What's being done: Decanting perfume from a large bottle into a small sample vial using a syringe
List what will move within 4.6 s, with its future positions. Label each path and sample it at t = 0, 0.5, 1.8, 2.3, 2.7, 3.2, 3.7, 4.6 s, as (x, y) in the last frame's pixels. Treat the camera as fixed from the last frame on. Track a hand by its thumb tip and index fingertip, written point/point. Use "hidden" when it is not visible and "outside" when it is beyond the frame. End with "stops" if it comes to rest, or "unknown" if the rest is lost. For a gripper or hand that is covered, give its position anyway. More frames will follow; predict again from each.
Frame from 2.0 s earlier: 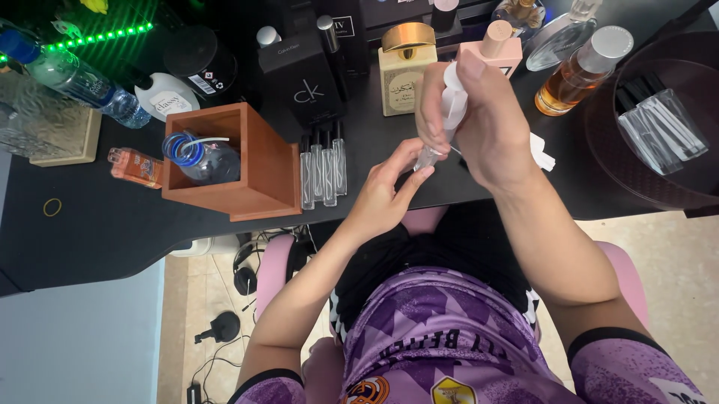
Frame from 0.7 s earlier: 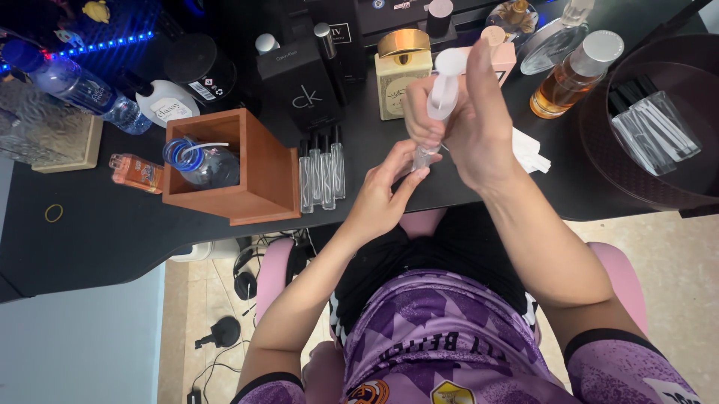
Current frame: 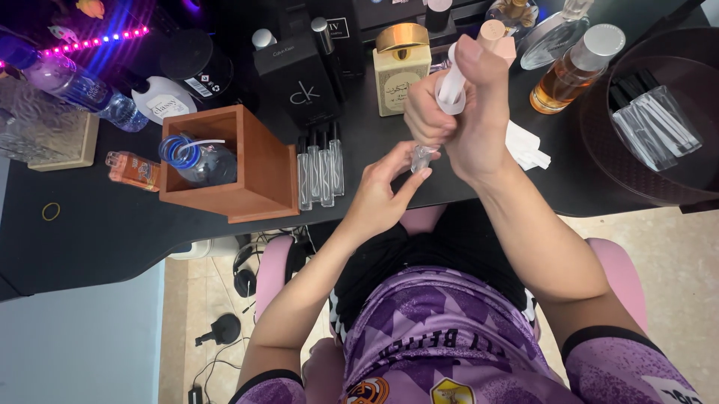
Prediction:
clear plastic syringe: (448, 101) (447, 105) (444, 105) (435, 110) (440, 114) stops
right hand: (463, 45)/(455, 125) (459, 58)/(456, 127) (449, 60)/(449, 129) (424, 73)/(412, 122) (424, 75)/(433, 138) (428, 91)/(443, 142) (434, 89)/(447, 141) (439, 84)/(454, 137)

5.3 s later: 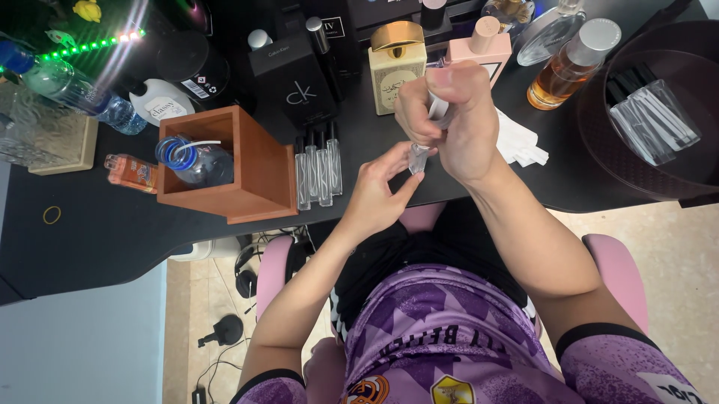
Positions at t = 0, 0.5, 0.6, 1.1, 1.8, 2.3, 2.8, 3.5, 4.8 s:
right hand: (431, 80)/(448, 134) (433, 78)/(447, 134) (435, 76)/(449, 134) (439, 73)/(447, 133) (440, 75)/(448, 131) (441, 72)/(447, 130) (441, 72)/(447, 131) (430, 66)/(439, 127) (439, 59)/(442, 122)

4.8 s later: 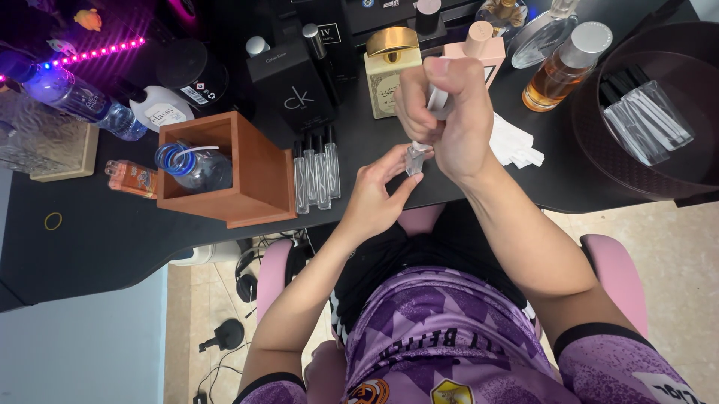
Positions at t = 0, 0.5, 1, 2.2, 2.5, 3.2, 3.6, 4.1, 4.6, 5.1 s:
clear plastic syringe: (436, 103) (411, 89) (418, 95) (413, 87) stops
right hand: (431, 64)/(436, 125) (401, 69)/(408, 9) (386, 80)/(394, 49) (425, 60)/(409, 37) (431, 56)/(417, 36) (431, 48)/(415, 35) (428, 56)/(419, 39) stops

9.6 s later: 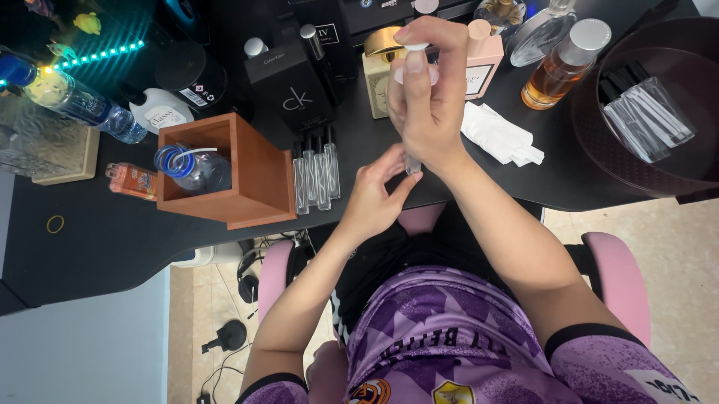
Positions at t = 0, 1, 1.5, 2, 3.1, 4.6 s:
clear plastic syringe: (407, 83) (422, 86) stops
right hand: (415, 55)/(406, 44) (396, 57)/(409, 33) (394, 58)/(407, 40) (396, 56)/(407, 30) (393, 58)/(409, 28) (396, 58)/(401, 42)

